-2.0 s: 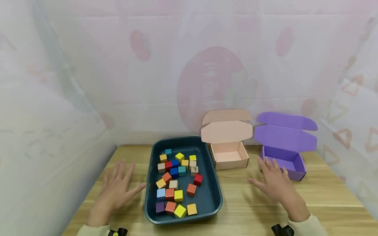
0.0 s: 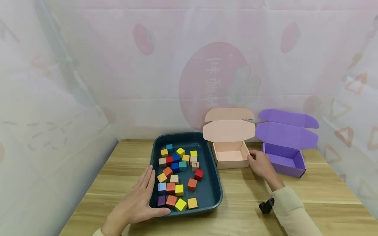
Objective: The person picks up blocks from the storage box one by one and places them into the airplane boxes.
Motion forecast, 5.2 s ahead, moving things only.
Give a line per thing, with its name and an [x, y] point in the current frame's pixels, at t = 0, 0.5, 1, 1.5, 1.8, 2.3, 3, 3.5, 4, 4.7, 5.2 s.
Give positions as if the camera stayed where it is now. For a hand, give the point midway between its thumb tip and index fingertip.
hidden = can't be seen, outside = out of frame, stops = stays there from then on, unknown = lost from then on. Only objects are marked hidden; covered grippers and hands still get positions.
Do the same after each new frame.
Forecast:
peach cardboard box: [230, 144] [231, 149] [231, 154] [232, 158] stops
orange-red block: [192, 184] [192, 184] [192, 184] [192, 184] [192, 184] [192, 184] [192, 184] [192, 184] [192, 183] [200, 175] [219, 162]
right hand: [242, 154] [244, 159] [246, 167] [248, 172] [247, 171] [241, 161] [199, 174] [190, 183] [187, 186] [197, 176] [215, 164]

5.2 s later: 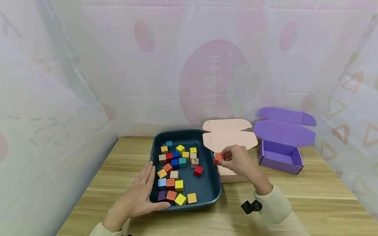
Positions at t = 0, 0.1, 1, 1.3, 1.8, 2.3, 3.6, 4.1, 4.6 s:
orange-red block: [219, 159] [220, 158] [220, 166] [220, 166] [219, 164] stops
right hand: [214, 160] [217, 160] [216, 169] [219, 167] [218, 167] [216, 165] [218, 164] [209, 158] [197, 167]

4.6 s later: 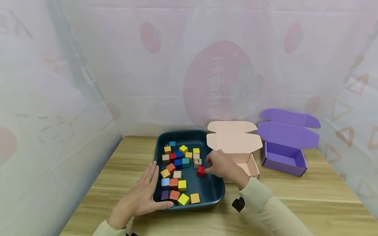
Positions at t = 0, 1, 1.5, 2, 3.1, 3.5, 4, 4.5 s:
red block: [201, 171] [201, 170] [213, 160] [225, 159] [225, 169] stops
right hand: [200, 167] [198, 171] [210, 161] [222, 159] [224, 170] [223, 172] [223, 173] [218, 163]

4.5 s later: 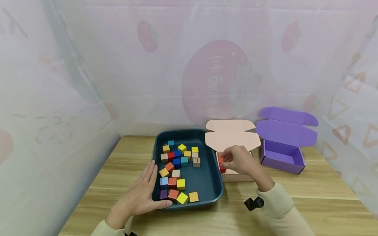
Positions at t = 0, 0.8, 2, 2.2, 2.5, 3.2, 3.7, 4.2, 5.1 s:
light orange block: [194, 197] [194, 197] [209, 169] [217, 162] [226, 161] [224, 170] stops
right hand: [216, 162] [192, 192] [207, 170] [215, 163] [224, 162] [222, 171] [224, 173] [225, 174] [218, 166]

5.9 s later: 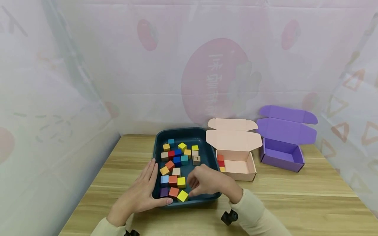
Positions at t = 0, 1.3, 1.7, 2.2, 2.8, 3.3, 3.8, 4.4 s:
yellow block: [182, 196] [182, 195] [191, 185] [217, 161] [230, 158] [228, 160] stops
right hand: [183, 190] [178, 195] [186, 186] [212, 164] [226, 163] stops

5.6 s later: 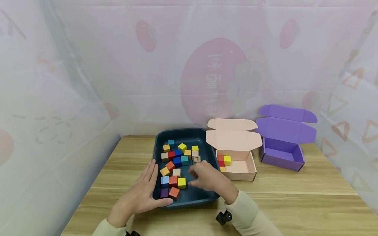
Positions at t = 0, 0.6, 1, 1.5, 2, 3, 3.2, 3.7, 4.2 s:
yellow block: [182, 183] [181, 183] [185, 179] [203, 167] [225, 160] [229, 167] [229, 166] [228, 165] hidden
right hand: [183, 179] [178, 184] [181, 179] [200, 168] [222, 161] [227, 167] [227, 167] [226, 166] [215, 163]

